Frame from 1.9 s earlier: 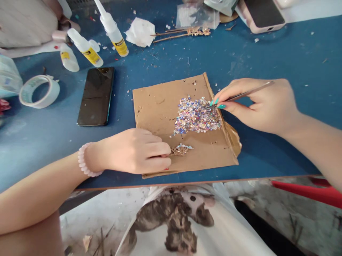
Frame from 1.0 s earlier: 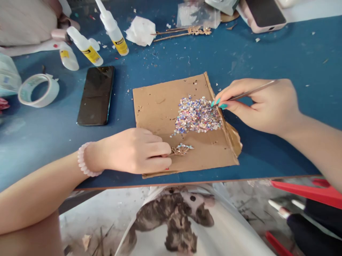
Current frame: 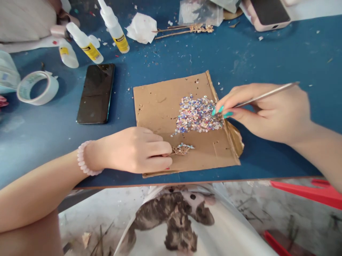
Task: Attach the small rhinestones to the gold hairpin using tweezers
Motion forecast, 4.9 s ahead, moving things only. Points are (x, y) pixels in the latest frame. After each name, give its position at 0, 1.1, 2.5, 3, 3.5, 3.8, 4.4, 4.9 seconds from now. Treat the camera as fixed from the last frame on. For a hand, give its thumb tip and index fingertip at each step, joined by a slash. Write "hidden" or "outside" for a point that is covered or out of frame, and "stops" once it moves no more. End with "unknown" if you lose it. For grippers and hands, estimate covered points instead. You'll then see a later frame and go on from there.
metal tweezers: (255, 100) (233, 140) (234, 117) (234, 138) (228, 122) (226, 121) (229, 122) (226, 121)
left hand: (165, 158)/(159, 162) (167, 159)/(159, 161) (165, 158)/(159, 162) (167, 153)/(161, 159) (162, 153)/(161, 158) (161, 152)/(161, 160) (162, 150)/(160, 159) (162, 149)/(161, 156)
right hand: (220, 111)/(219, 112) (210, 142)/(211, 150) (211, 120)/(210, 125) (213, 146)/(211, 147) (207, 125)/(204, 127) (208, 123)/(203, 125) (206, 123)/(201, 128) (203, 124)/(201, 129)

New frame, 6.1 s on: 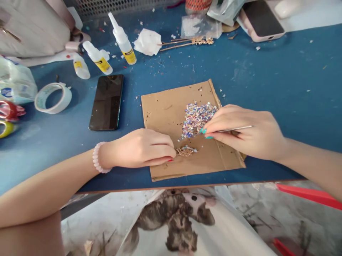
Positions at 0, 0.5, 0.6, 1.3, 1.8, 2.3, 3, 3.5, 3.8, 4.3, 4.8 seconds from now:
metal tweezers: (224, 130) (233, 141) (232, 145) (231, 150) (230, 149) (233, 148) (231, 150) (234, 155) (230, 154) (231, 153) (234, 151)
right hand: (208, 132)/(207, 135) (212, 145)/(212, 148) (213, 149)/(213, 152) (214, 153)/(214, 155) (211, 151)/(212, 155) (212, 150)/(214, 156) (212, 150)/(210, 157) (213, 155)/(212, 159) (210, 153)/(208, 155) stops

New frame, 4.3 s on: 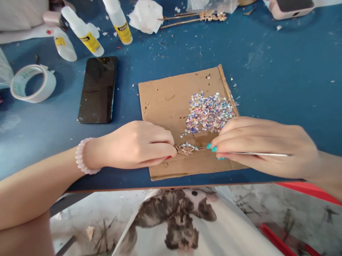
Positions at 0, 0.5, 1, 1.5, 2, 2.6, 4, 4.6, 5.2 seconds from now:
metal tweezers: (245, 153) (249, 152) (246, 152) (247, 151) (247, 150) (247, 150) (253, 132) (244, 125) (242, 129)
right hand: (220, 150)/(217, 154) (220, 151)/(218, 157) (218, 152)/(216, 158) (220, 147)/(217, 156) (220, 145)/(216, 156) (220, 145)/(217, 156) (227, 130)/(224, 139) (225, 125)/(223, 132) (227, 132)/(225, 137)

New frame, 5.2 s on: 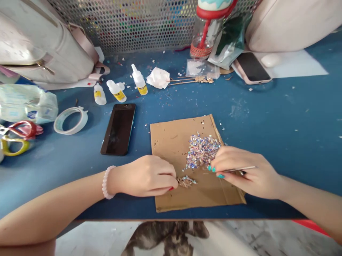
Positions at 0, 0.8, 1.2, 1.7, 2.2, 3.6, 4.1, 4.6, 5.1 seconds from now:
metal tweezers: (229, 170) (243, 174) (235, 178) (232, 183) (220, 194) (208, 149) (211, 147) (216, 143) (215, 142)
gold hairpin with rhinestones: (185, 182) (187, 179) (187, 178) (186, 174) (187, 177) (181, 154) stops
brown cardboard sheet: (192, 162) (192, 162) (192, 162) (192, 162) (192, 163) (178, 132) stops
left hand: (173, 185)/(174, 188) (175, 183)/(175, 186) (174, 182)/(176, 186) (174, 182)/(176, 185) (173, 186)/(175, 189) (165, 160)/(174, 162) stops
right hand: (218, 171)/(217, 175) (228, 174)/(225, 177) (223, 177)/(219, 179) (224, 183)/(219, 187) (221, 199)/(216, 201) (211, 151)/(202, 151) (210, 148)/(204, 149) (212, 144)/(207, 144) (211, 142)/(208, 142)

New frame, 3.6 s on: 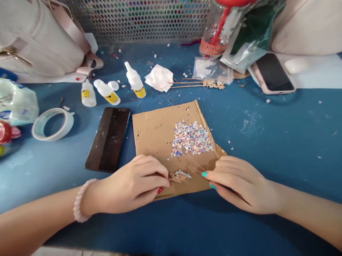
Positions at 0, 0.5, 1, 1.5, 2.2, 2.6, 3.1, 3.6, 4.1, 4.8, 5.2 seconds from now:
metal tweezers: (213, 178) (216, 175) (223, 172) (222, 169) (221, 166) (226, 161) (233, 152) (221, 165) (221, 170) (232, 155) (233, 155)
left hand: (159, 183)/(170, 186) (159, 184)/(169, 187) (159, 184)/(168, 187) (159, 185)/(168, 187) (159, 184)/(169, 188) (159, 185)/(169, 187) (159, 184)/(168, 188) (159, 184)/(169, 186) (158, 184)/(169, 186) (157, 185)/(168, 189) (157, 179)/(168, 179)
right hand: (216, 181)/(205, 179) (215, 175)/(208, 176) (217, 170)/(212, 171) (216, 167)/(213, 169) (218, 163)/(214, 166) (222, 158)/(217, 161) (224, 150)/(221, 150) (219, 161)/(215, 164) (219, 165)/(214, 170) (221, 155)/(221, 149) (222, 157)/(219, 148)

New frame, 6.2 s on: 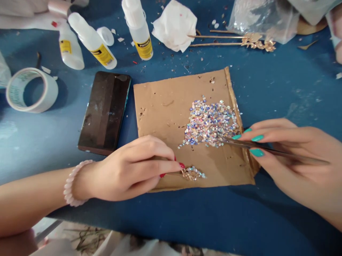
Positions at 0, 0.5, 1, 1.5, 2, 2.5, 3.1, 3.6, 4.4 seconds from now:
metal tweezers: (275, 151) (284, 151) (301, 134) (296, 137) (297, 141) (298, 141) (298, 129) (297, 128) (301, 131)
left hand: (160, 167)/(181, 169) (164, 171)/(175, 172) (160, 168)/(177, 165) (159, 169)/(175, 172) (159, 167)/(172, 174) (159, 168)/(174, 172) (160, 169)/(180, 167) (159, 169)/(180, 168) (162, 177)/(177, 176)
right hand: (246, 151)/(256, 141) (250, 146)/(258, 142) (258, 130)/(273, 128) (256, 130)/(267, 129) (261, 130)/(260, 137) (259, 133)/(266, 136) (259, 123)/(268, 125) stops

